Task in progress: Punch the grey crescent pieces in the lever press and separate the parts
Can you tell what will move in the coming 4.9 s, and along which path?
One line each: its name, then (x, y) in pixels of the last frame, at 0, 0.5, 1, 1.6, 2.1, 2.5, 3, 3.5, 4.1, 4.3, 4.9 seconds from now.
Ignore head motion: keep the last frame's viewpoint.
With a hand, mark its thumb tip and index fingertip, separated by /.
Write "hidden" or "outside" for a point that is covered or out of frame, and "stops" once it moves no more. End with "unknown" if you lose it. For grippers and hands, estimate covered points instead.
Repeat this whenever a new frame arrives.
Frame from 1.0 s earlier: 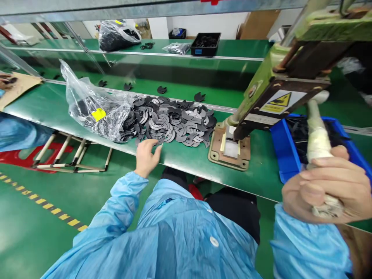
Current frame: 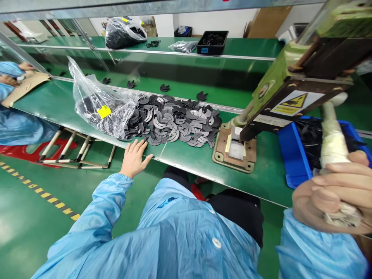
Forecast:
tape-wrapped press lever: (334, 145) (330, 143) (336, 152) stops
grey crescent piece: (144, 143) (143, 152) (180, 149) (233, 146) (232, 147) (232, 147) (232, 146) (236, 147) stops
grey crescent piece: hidden hidden hidden hidden hidden hidden hidden hidden (192, 140) (193, 137) (210, 126)
left hand: (151, 156)/(148, 144) (146, 160)/(147, 153) (180, 147)/(177, 144) (238, 141)/(230, 139) (242, 144)/(236, 141) (241, 142)/(236, 140) (239, 143)/(235, 142) (231, 168)/(233, 162) (190, 146)/(196, 138) (191, 143)/(197, 137) (210, 131)/(207, 132)
right hand: (328, 197)/(318, 190) (332, 195)/(318, 190) (323, 192)/(318, 193) (321, 193)/(319, 195) (327, 195)/(318, 195) (326, 192)/(319, 194) (320, 191)/(317, 193) (321, 193)/(318, 193) (322, 193)/(317, 192) stops

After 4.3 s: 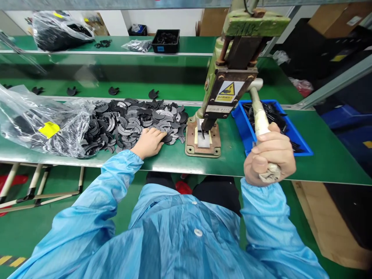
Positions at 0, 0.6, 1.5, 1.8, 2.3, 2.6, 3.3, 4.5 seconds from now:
tape-wrapped press lever: (262, 122) (262, 124) (263, 124) (263, 123) (295, 117) outside stops
thin black plastic clip: (203, 134) (203, 134) (203, 134) (203, 134) (203, 134) (199, 139) (205, 155) (209, 157)
grey crescent piece: (201, 136) (201, 136) (201, 136) (201, 136) (198, 137) (193, 144) (202, 153) (202, 161)
grey crescent piece: (163, 135) (176, 122) (197, 126) (197, 126) (197, 129) (193, 134) (202, 150) (203, 151)
left hand: (163, 142)/(167, 134) (176, 127)/(174, 127) (200, 130)/(193, 131) (201, 131)/(194, 130) (202, 130)/(196, 131) (198, 135)/(188, 138) (204, 155)/(190, 159) (207, 156)/(200, 155)
right hand: (256, 159)/(256, 160) (257, 159)/(257, 159) (260, 158)/(258, 161) (261, 158)/(258, 162) (301, 139)/(309, 121) (259, 126)/(279, 109) (203, 161)/(203, 159) (209, 162)/(209, 157)

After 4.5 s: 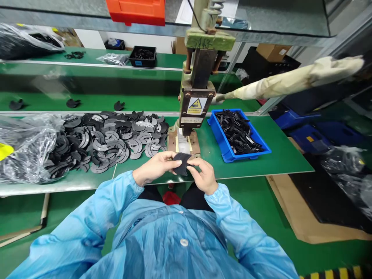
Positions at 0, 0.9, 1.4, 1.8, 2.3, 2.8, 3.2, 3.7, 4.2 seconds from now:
thin black plastic clip: (186, 164) (170, 124) (162, 105) stops
grey crescent piece: (181, 168) (167, 126) (160, 106) stops
grey crescent piece: (181, 158) (168, 122) (162, 105) stops
thin black plastic clip: hidden hidden hidden hidden (250, 141) (191, 165) (182, 176) (180, 178) (184, 156)
right hand: (188, 168)/(187, 163) (209, 162)/(206, 161) (210, 163)/(207, 162) (249, 141)/(250, 140) (251, 142)/(252, 140) (197, 170)/(194, 166) (189, 176)/(186, 174) (187, 177)/(184, 175) (201, 161)/(196, 154)

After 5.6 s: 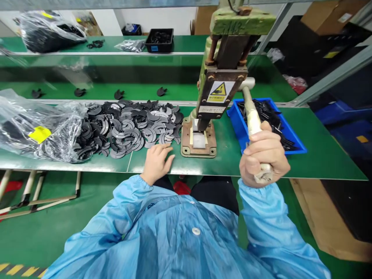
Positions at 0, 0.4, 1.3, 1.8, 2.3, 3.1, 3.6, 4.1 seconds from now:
grey crescent piece: hidden (163, 142) (169, 141) (175, 140) (178, 133) (194, 137) (195, 137) (198, 141)
left hand: (173, 156)/(174, 150) (172, 165)/(172, 151) (173, 146)/(167, 136) (176, 143)/(172, 138) (179, 130)/(177, 135) (197, 132)/(195, 132) (198, 132)/(196, 132) (199, 129)/(196, 131)

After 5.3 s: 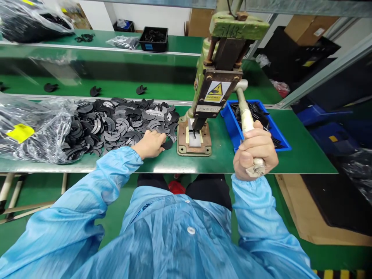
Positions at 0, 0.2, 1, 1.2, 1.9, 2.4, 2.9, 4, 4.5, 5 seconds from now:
tape-wrapped press lever: (246, 121) (246, 121) (246, 122) (247, 121) (248, 120) (274, 112) (350, 58) stops
thin black plastic clip: (194, 133) (194, 133) (194, 133) (194, 133) (194, 133) (193, 131) (188, 147) (187, 160) (180, 128) (175, 91)
grey crescent piece: (192, 136) (192, 136) (192, 136) (192, 136) (192, 136) (189, 135) (179, 155) (182, 166) (176, 129) (173, 92)
grey crescent piece: (167, 143) (171, 142) (182, 125) (187, 125) (188, 126) (187, 125) (177, 140) (187, 154) (175, 120) (173, 90)
left hand: (163, 149)/(163, 144) (164, 147)/(167, 143) (185, 130)/(181, 131) (188, 129)/(185, 130) (191, 131)/(184, 131) (190, 130)/(185, 131) (184, 147)/(174, 149) (188, 156)/(177, 160) (180, 122)/(172, 126) (173, 83)/(170, 86)
right hand: (241, 154)/(243, 155) (240, 154)/(243, 155) (241, 153)/(243, 155) (240, 154)/(243, 155) (246, 154)/(243, 157) (285, 129)/(287, 113) (192, 152)/(196, 142) (188, 166)/(187, 163) (215, 151)/(216, 142) (221, 150)/(220, 146)

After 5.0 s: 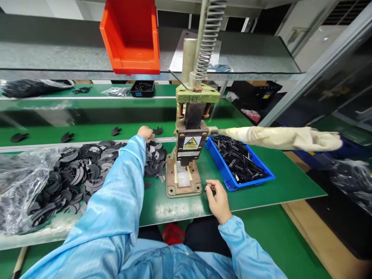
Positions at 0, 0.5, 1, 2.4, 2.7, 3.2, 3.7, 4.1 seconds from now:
tape-wrapped press lever: (276, 138) (276, 138) (276, 138) (276, 138) (276, 138) (276, 138) (237, 175) (218, 168)
thin black plastic clip: (159, 131) (152, 140) stops
grey crescent piece: (157, 132) (152, 140) stops
grey crescent piece: (157, 130) (152, 139) stops
thin black plastic clip: hidden hidden (253, 171) (186, 223) (184, 224) (173, 172) (180, 169) (177, 171)
left hand: (157, 125)/(155, 127) (154, 163)/(153, 173) (164, 200)/(159, 207) (180, 231)/(180, 221) (179, 232)/(180, 225) (168, 175)/(171, 172) (175, 171)/(179, 170) (173, 178)/(178, 174)
right hand: (208, 187)/(206, 182) (210, 193)/(204, 192) (252, 172)/(254, 169) (189, 225)/(187, 216) (187, 225)/(185, 217) (252, 165)/(252, 141) (245, 192)/(239, 185) (221, 201)/(221, 201)

